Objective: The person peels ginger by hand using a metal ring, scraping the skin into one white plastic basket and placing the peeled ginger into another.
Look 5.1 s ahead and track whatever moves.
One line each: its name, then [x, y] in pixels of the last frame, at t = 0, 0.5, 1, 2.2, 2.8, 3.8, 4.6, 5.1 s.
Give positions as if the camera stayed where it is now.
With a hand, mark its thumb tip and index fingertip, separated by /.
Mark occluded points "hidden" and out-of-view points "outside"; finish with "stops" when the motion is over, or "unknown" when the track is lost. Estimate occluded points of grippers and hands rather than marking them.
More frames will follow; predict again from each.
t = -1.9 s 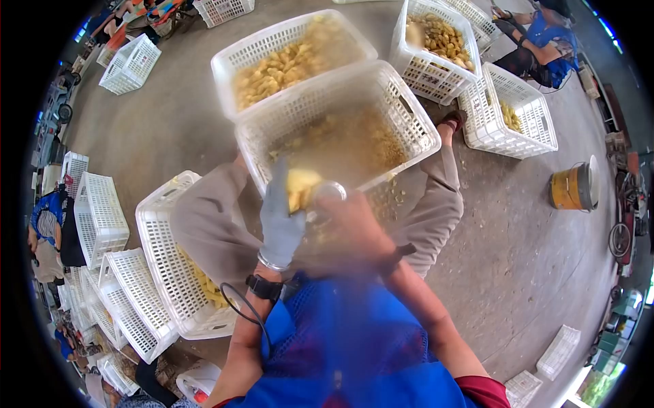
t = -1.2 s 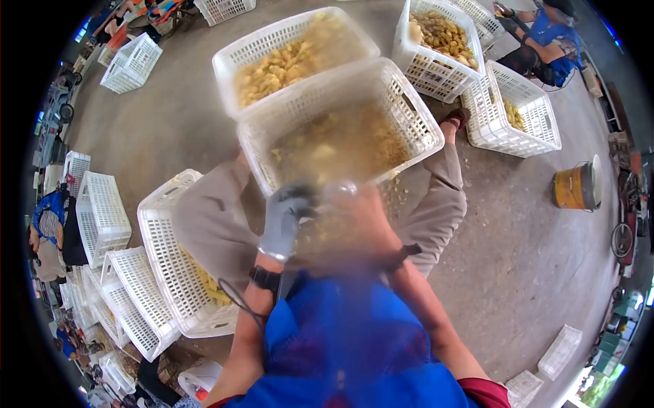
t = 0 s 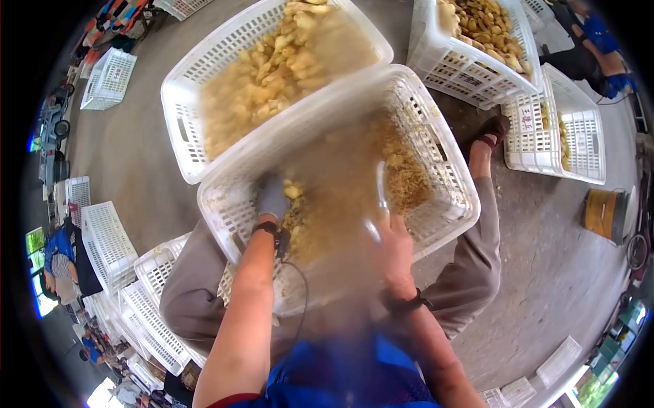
metal ring peeler with blade: [376, 224] [382, 240] [324, 358] [308, 366] [296, 358] [301, 366] [288, 354] [291, 348]
knobbly ginger piece: [292, 190] [291, 239] [277, 349] [269, 348] [285, 359] [263, 329] [266, 331] [268, 334]
left hand: [287, 199]/[282, 176] [291, 260]/[299, 230] [293, 372]/[303, 349] [287, 359]/[286, 340] [299, 375]/[300, 356] [268, 339]/[255, 326] [270, 341]/[262, 330] [268, 347]/[267, 338]
right hand: [367, 229]/[374, 211] [372, 246]/[373, 235] [310, 363]/[310, 348] [300, 375]/[290, 357] [287, 364]/[284, 351] [293, 375]/[293, 360] [286, 361]/[283, 350] [303, 358]/[301, 353]

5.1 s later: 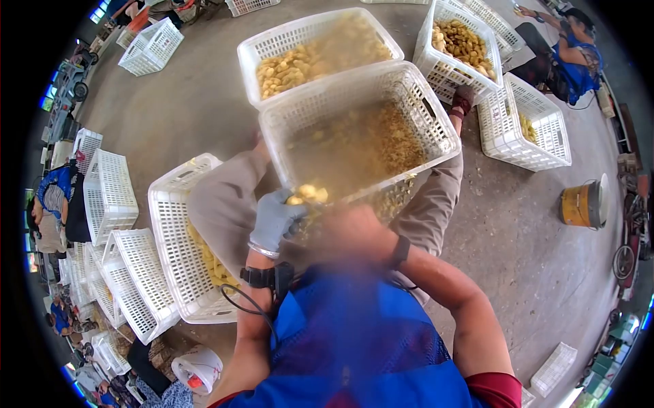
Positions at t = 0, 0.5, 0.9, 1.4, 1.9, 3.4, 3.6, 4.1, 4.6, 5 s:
metal ring peeler with blade: [324, 216] [328, 213] [314, 214] [331, 173] [355, 162] [370, 165] [372, 168] [368, 165] [372, 166] [374, 165]
knobbly ginger piece: [309, 195] [304, 187] [291, 192] [302, 196] [328, 176] [333, 175] [333, 173] [337, 183] [330, 164] [343, 166]
left hand: [306, 207]/[304, 204] [300, 200]/[302, 196] [290, 201]/[291, 196] [296, 197]/[298, 193] [325, 187]/[317, 174] [339, 191]/[334, 185] [339, 187]/[335, 178] [336, 196]/[337, 183] [337, 182]/[336, 176] [345, 181]/[345, 173]
right hand: [332, 233]/[330, 228] [325, 220]/[330, 217] [311, 217]/[309, 214] [323, 172]/[327, 175] [347, 170]/[347, 156] [358, 182]/[363, 159] [358, 178]/[368, 159] [360, 175]/[358, 166] [362, 163]/[355, 171] [369, 159]/[362, 160]

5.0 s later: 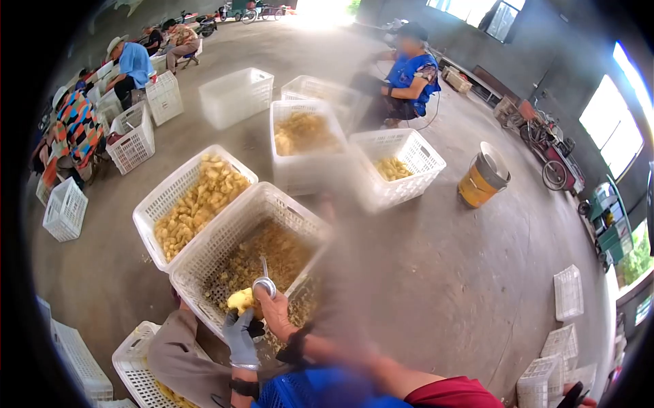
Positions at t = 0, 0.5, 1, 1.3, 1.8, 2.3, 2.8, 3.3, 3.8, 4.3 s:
metal ring peeler with blade: [264, 288] [271, 283] [274, 269] [272, 267] [268, 267] [264, 270] [278, 257] [276, 261] [275, 262] [280, 300]
elongated branched ginger piece: hidden hidden hidden hidden hidden hidden hidden [243, 304] [239, 279] [240, 296]
left hand: [248, 310]/[246, 304] [254, 313]/[257, 307] [260, 306]/[262, 302] [260, 309]/[263, 305] [257, 305]/[261, 303] [266, 311]/[268, 311] [225, 300]/[224, 295] [242, 311]/[233, 302] [237, 284]/[242, 285] [240, 307]/[246, 300]
right hand: [257, 286]/[254, 288] [265, 282]/[262, 282] [268, 268]/[266, 267] [268, 275]/[268, 271] [286, 315]/[284, 311] [269, 294]/[269, 291] [272, 259]/[274, 257] [271, 270]/[275, 258] [272, 269]/[271, 254] [275, 302]/[272, 303]

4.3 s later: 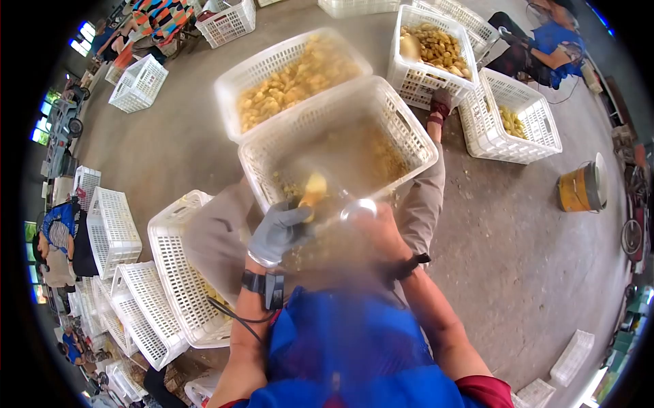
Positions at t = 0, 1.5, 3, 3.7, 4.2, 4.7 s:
metal ring peeler with blade: [359, 212] [317, 219] [318, 207] [311, 221] [327, 191] [342, 186]
elongated branched ginger piece: [313, 192] [301, 220] [296, 225] [295, 225] [296, 220] [298, 219]
left hand: [308, 205]/[317, 197] [310, 235]/[303, 229] [302, 238]/[295, 225] [299, 233]/[297, 231] [300, 232]/[298, 227] [286, 224]/[301, 226]
right hand: [351, 213]/[347, 212] [313, 219]/[319, 213] [309, 213]/[312, 204] [312, 215]/[318, 202] [315, 204]/[322, 195] [328, 197]/[333, 186]

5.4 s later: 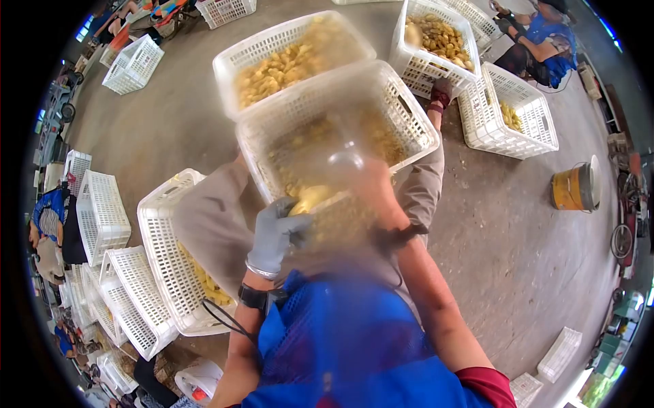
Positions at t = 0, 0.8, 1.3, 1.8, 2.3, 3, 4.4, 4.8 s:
metal ring peeler with blade: [345, 163] [323, 193] [326, 194] [327, 192] [317, 206] [314, 203] [323, 219] [332, 204]
elongated branched ginger piece: [311, 198] [300, 180] [299, 190] [294, 203] [300, 217] [306, 218] [304, 207] [297, 212]
left hand: [306, 215]/[304, 205] [297, 204]/[299, 173] [300, 200]/[301, 175] [287, 203]/[301, 182] [320, 229]/[305, 180] [317, 225]/[302, 179] [321, 224]/[309, 198] [306, 223]/[302, 205]
right hand: [335, 165]/[338, 162] [315, 191]/[311, 195] [320, 192]/[313, 197] [316, 198]/[314, 192] [309, 208]/[309, 201] [316, 195]/[317, 180] [339, 236]/[341, 233] [347, 214]/[348, 208]

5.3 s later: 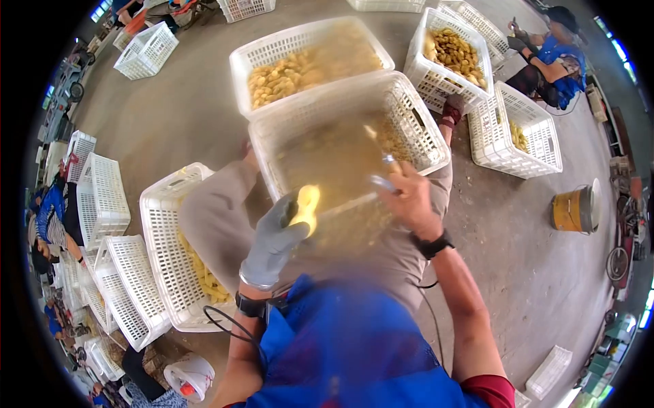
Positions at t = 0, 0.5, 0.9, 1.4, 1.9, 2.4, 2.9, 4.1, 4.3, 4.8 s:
metal ring peeler with blade: [385, 178] [375, 166] [352, 174] [342, 176] [348, 187] [333, 207] [347, 189] [339, 197] [339, 206] [328, 211]
elongated branched ginger piece: [306, 209] [306, 216] [304, 211] [306, 210] [309, 218] [313, 228] [310, 219] [313, 214] [314, 215] [309, 229]
left hand: [305, 223]/[305, 194] [316, 234]/[304, 200] [316, 229]/[301, 194] [316, 226]/[300, 194] [310, 229]/[308, 205] [322, 233]/[320, 209] [317, 234]/[311, 207] [327, 236]/[320, 221] [324, 234]/[317, 222] [322, 239]/[311, 224]
right hand: [379, 186]/[381, 179] [348, 180]/[354, 162] [337, 185]/[339, 173] [334, 184]/[335, 175] [338, 188]/[338, 179] [330, 204]/[330, 193] [333, 195]/[333, 180] [330, 197]/[330, 197] [329, 208]/[328, 200] [322, 217]/[322, 207]

